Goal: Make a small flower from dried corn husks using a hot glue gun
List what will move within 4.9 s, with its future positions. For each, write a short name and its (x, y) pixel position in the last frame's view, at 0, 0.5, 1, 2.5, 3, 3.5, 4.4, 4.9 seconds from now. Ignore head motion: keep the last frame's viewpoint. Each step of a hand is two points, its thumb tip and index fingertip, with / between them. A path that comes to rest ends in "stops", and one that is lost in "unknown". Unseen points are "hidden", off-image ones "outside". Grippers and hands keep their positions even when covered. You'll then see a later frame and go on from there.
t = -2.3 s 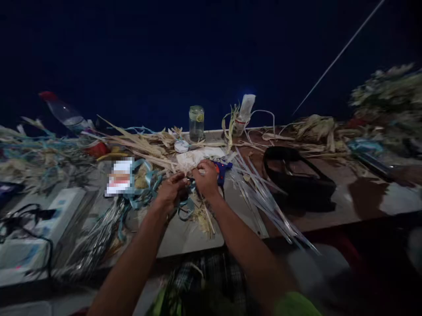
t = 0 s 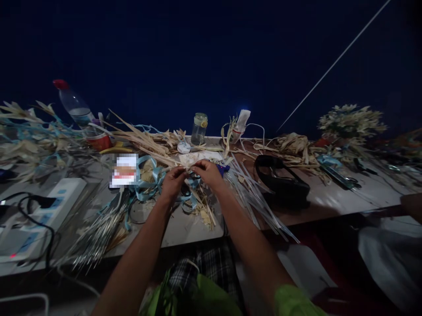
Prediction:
small corn husk flower: (188, 167) (188, 168) (189, 168) (192, 170) (192, 169) (194, 170) stops

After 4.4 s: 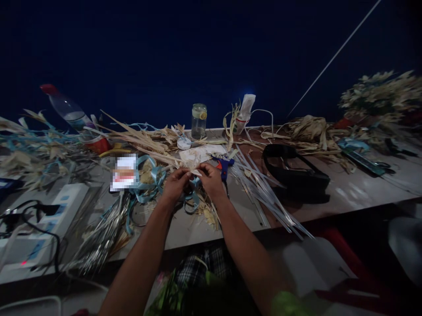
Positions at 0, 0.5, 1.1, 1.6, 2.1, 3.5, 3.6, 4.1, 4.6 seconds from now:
small corn husk flower: (194, 170) (195, 170) (195, 170) (188, 167) (183, 168) (191, 170) (191, 170) (194, 172) (195, 173)
black-handled scissors: hidden hidden hidden (191, 179) (187, 177) (231, 176) (230, 177) (233, 176) (235, 176)
left hand: (191, 174)/(191, 174) (193, 174)/(194, 173) (191, 174)/(191, 173) (187, 171)/(186, 169) (182, 169)/(181, 167) (189, 176)/(191, 173) (190, 176)/(192, 174) (192, 178)/(194, 176) (193, 179)/(195, 177)
right hand: (197, 170)/(196, 171) (198, 170)/(198, 171) (198, 168)/(199, 169) (208, 164)/(205, 164) (186, 184)/(189, 176) (233, 187)/(222, 174) (233, 186)/(222, 174) (238, 185)/(227, 177) (242, 182)/(231, 176)

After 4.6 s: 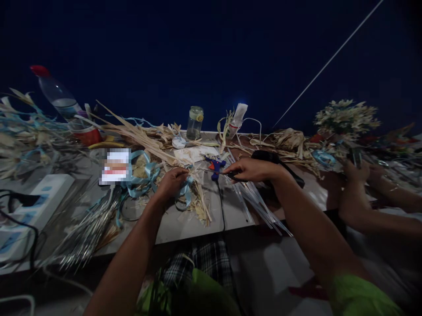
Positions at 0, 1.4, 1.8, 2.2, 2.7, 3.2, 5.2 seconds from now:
small corn husk flower: (190, 170) (190, 171) (191, 170) (185, 164) (174, 159) stops
blue hot glue gun: (217, 165) (217, 165) (217, 165) (217, 165) (217, 165) (217, 165) (221, 155)
black-handled scissors: (228, 174) (224, 161) (212, 162) (215, 167) (190, 175) (182, 177) (186, 177)
left hand: (188, 176)/(190, 175) (188, 175)/(189, 175) (189, 176)/(190, 176) (183, 169)/(183, 168) (173, 163)/(172, 161) stops
right hand: (233, 180)/(223, 174) (221, 164)/(219, 159) (205, 167)/(207, 161) (210, 164)/(210, 166) (189, 181)/(193, 178) (185, 183)/(189, 181) (224, 158)/(217, 157)

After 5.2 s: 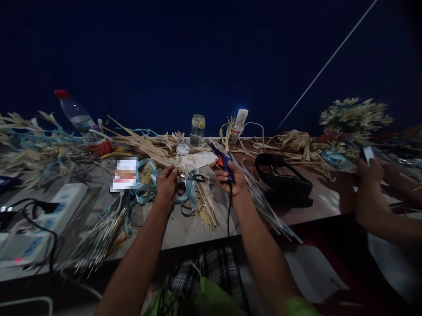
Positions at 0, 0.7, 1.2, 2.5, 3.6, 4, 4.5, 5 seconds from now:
blue hot glue gun: (222, 161) (212, 170) (206, 174) stops
right hand: (226, 163)/(219, 162) (203, 180)/(201, 176) (197, 183)/(195, 180) stops

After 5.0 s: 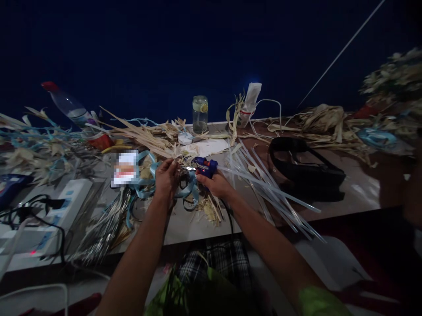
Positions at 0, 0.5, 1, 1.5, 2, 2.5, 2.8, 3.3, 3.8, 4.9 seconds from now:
small corn husk flower: (180, 159) (179, 159) (178, 159) (179, 158) (181, 159) (184, 158) (185, 159) (187, 160) (186, 160) (189, 162)
blue hot glue gun: (206, 166) (204, 167) (217, 161) (217, 167) (216, 172) (224, 169) stops
left hand: (177, 162)/(175, 161) (177, 161)/(174, 161) (176, 161)/(174, 161) (179, 163)/(177, 162) (180, 164)/(179, 164) (182, 165)/(182, 163) (183, 164)/(183, 163) stops
right hand: (197, 176)/(196, 175) (197, 177)/(195, 176) (210, 164)/(207, 166) (223, 159)/(217, 164) (219, 168)/(218, 171) (186, 162)/(188, 160) (185, 162)/(188, 161) (186, 164)/(191, 161) (193, 163)/(192, 160) (198, 156)/(196, 161)

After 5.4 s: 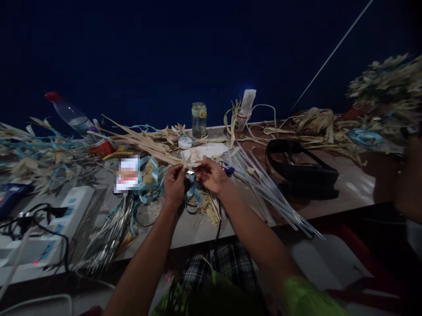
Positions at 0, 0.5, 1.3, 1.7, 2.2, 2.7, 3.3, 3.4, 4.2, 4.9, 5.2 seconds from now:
small corn husk flower: (190, 163) (187, 164) (190, 164) (190, 163) (191, 163) (189, 163) (180, 165) (178, 163) (172, 160) stops
light blue ribbon strip: (195, 191) (195, 191) (195, 191) (195, 191) (195, 191) (195, 191) (195, 191) (195, 191) (189, 194) (191, 178) (193, 165)
right hand: (205, 154)/(199, 165) (204, 155)/(196, 166) (190, 170)/(191, 169) (193, 168)/(192, 169) (192, 169)/(193, 169) (199, 164)/(197, 163) (197, 174)/(195, 175) (202, 170)/(199, 171) (197, 192)/(190, 192) (204, 157)/(206, 159) (197, 145)/(198, 147)

